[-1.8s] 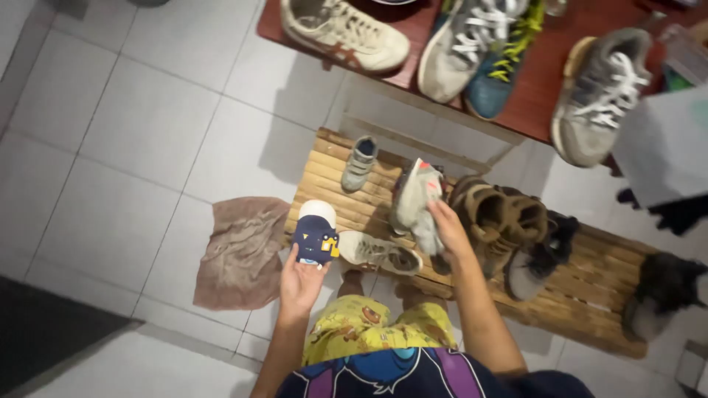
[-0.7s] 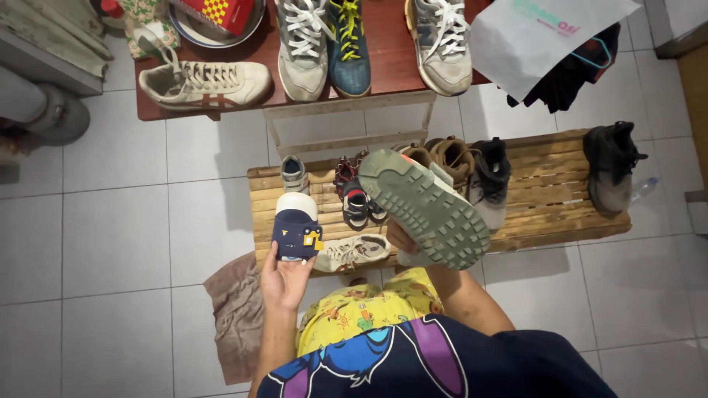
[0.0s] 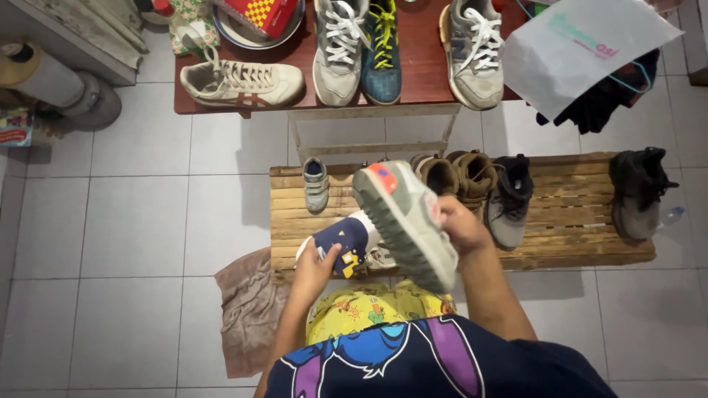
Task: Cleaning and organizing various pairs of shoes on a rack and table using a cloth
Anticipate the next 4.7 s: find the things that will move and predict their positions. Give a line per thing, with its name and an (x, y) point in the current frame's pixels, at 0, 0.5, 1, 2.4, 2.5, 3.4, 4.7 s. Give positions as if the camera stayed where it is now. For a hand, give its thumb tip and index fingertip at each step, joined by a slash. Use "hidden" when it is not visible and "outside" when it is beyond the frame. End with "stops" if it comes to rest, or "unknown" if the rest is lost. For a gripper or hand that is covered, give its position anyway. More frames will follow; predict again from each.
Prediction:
navy toddler shoe with yellow digger: (341, 243) (335, 244) (330, 250) (386, 179) (386, 178) (401, 181) (398, 203)
grey velcro sneaker with orange heel: (407, 224) (388, 214) (389, 216) (349, 218) (354, 219) (350, 218) (336, 233)
left hand: (338, 246)/(330, 239) (345, 251)/(328, 248) (330, 254)/(320, 246) (327, 221)/(343, 192) (339, 220)/(351, 198) (314, 226)/(346, 196) (290, 240)/(330, 190)
right hand: (429, 216)/(416, 215) (405, 236)/(406, 216) (406, 237)/(407, 218) (378, 236)/(375, 223) (381, 241)/(381, 226) (391, 243)/(386, 239) (366, 284)/(366, 288)

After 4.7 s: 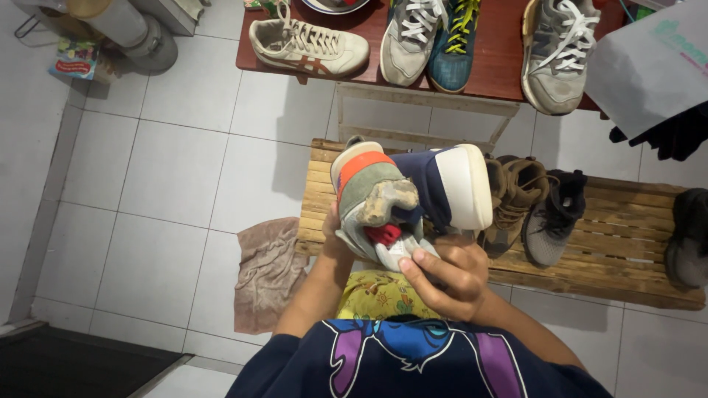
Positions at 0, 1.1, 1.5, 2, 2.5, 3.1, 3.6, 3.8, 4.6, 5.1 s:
navy toddler shoe with yellow digger: (442, 189) (439, 205) (448, 219) (457, 228) (452, 238) (447, 246) (446, 243) (464, 185) (357, 151) (388, 151)
grey velcro sneaker with orange heel: (376, 206) (363, 210) (364, 226) (366, 241) (366, 252) (361, 263) (364, 260) (393, 199) (448, 179) (440, 171)
left hand: (328, 205)/(373, 164) (313, 209)/(356, 185) (302, 216)/(348, 194) (297, 219)/(347, 202) (318, 230)/(395, 212) (312, 242)/(390, 232) (320, 229)/(388, 205) (338, 199)/(384, 167) (324, 173)/(355, 153) (337, 187)/(378, 161)
right hand: (400, 261)/(401, 264) (372, 272)/(370, 279) (379, 289)/(369, 294) (388, 294)/(369, 301) (372, 300)/(362, 311) (375, 311)/(360, 319) (375, 309)/(366, 318) (405, 262)/(420, 258) (454, 204)/(461, 200) (442, 195)/(449, 188)

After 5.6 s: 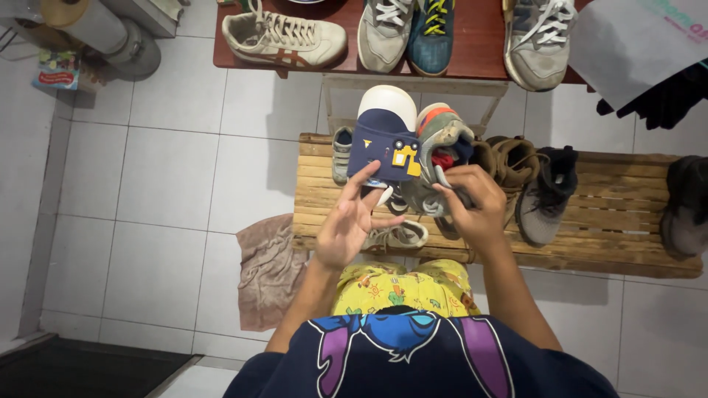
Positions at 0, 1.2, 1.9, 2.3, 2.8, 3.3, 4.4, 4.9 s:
navy toddler shoe with yellow digger: (386, 142) (386, 145) (385, 141) (392, 141) (402, 150) (432, 149) (600, 153) (585, 176)
grey velcro sneaker with orange heel: (439, 155) (435, 152) (438, 146) (443, 146) (451, 156) (485, 157) (690, 165) (607, 186)
light grey cleaning cloth: (447, 226) (449, 216) (453, 223) (462, 220) (475, 226) (506, 230) (618, 255) (600, 228)
left hand: (346, 202)/(376, 161) (353, 204)/(368, 208) (357, 205)/(373, 217) (362, 219)/(378, 213) (363, 224)/(394, 202) (384, 223)/(408, 203) (557, 243)/(566, 236) (560, 216)/(551, 210)
right hand: (438, 186)/(448, 180) (452, 178)/(447, 186) (455, 179)/(448, 181) (464, 178)/(459, 184) (479, 184)/(467, 189) (514, 186)/(500, 197) (660, 206)/(635, 199) (621, 203)/(606, 204)

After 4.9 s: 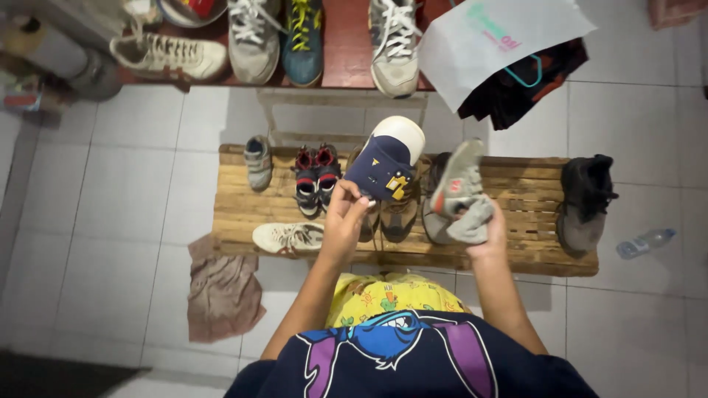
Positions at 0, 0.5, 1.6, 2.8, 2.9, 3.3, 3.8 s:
navy toddler shoe with yellow digger: (385, 164) (376, 195) (413, 211) (426, 209) (425, 206) (427, 191) (423, 172)
grey velcro sneaker with orange heel: (459, 180) (489, 226) (530, 205) stops
light grey cleaning cloth: (471, 222) (483, 243) hidden (471, 245) (471, 244) (465, 234) (458, 228)
left hand: (367, 202)/(359, 195) (362, 218)/(350, 216) (390, 213)/(383, 204) (404, 217)/(406, 211) (407, 220)/(413, 213) (415, 230)/(423, 231) (392, 215)/(386, 211)
right hand: (487, 197)/(475, 199) (498, 226)/(491, 218) (404, 247)/(400, 213) (478, 198)/(464, 203) (486, 198)/(470, 201) (502, 187)/(474, 191) (500, 177)/(474, 179)

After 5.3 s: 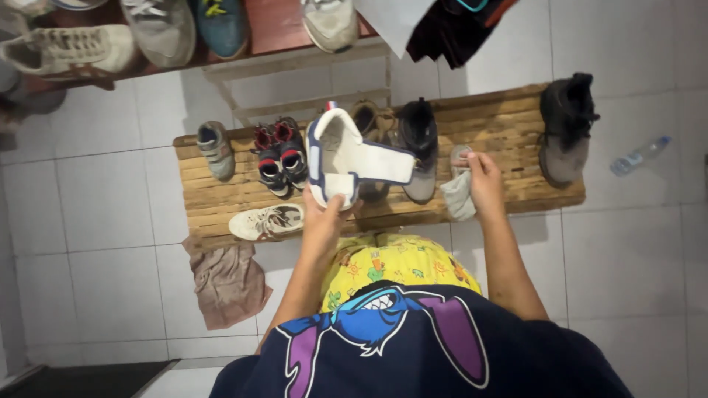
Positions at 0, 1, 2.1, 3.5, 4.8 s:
navy toddler shoe with yellow digger: (341, 161) (359, 173) (370, 163) (342, 146) (326, 177)
light grey cleaning cloth: (458, 196) (452, 229) (471, 203) (374, 225) (440, 184)
left hand: (342, 198)/(319, 173) (352, 204)/(339, 182) (355, 200)/(351, 173) (297, 187)/(321, 147) (304, 188)/(327, 164)
right hand: (472, 155)/(460, 156) (458, 201)/(460, 191) (472, 170)/(470, 158) (361, 179)/(360, 174) (446, 125)/(437, 117)

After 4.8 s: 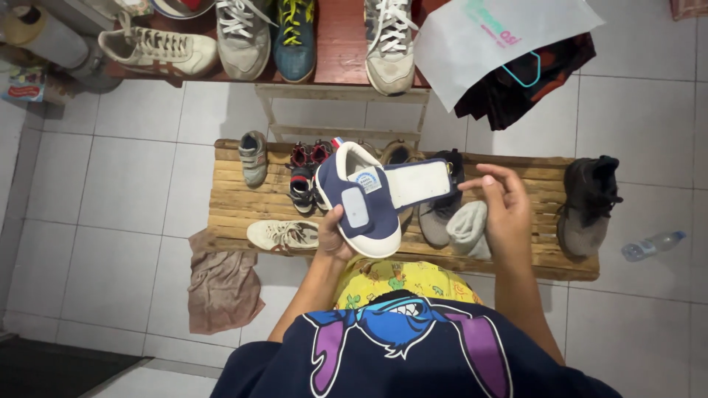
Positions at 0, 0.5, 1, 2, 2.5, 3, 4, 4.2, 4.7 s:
navy toddler shoe with yellow digger: (361, 201) (361, 196) (356, 200) (354, 203) (356, 197) (358, 186) (354, 179) (354, 181) (361, 172)
light grey cleaning cloth: (469, 229) (419, 257) (396, 269) (396, 267) (427, 246) (409, 243) (395, 247) (391, 251) (390, 274)
left hand: (339, 207)/(363, 190) (360, 210)/(365, 181) (363, 226)/(365, 191) (369, 243)/(365, 202) (368, 216)/(362, 183) (369, 197)/(338, 175) (377, 190)/(328, 175) (374, 191)/(327, 180) (359, 189)/(337, 161)
right hand: (485, 177)/(477, 168) (431, 228)/(437, 224) (387, 236)/(386, 206) (389, 231)/(380, 203) (425, 195)/(436, 181) (414, 205)/(413, 195) (400, 208)/(397, 192) (401, 217)/(393, 193) (378, 234)/(385, 197)

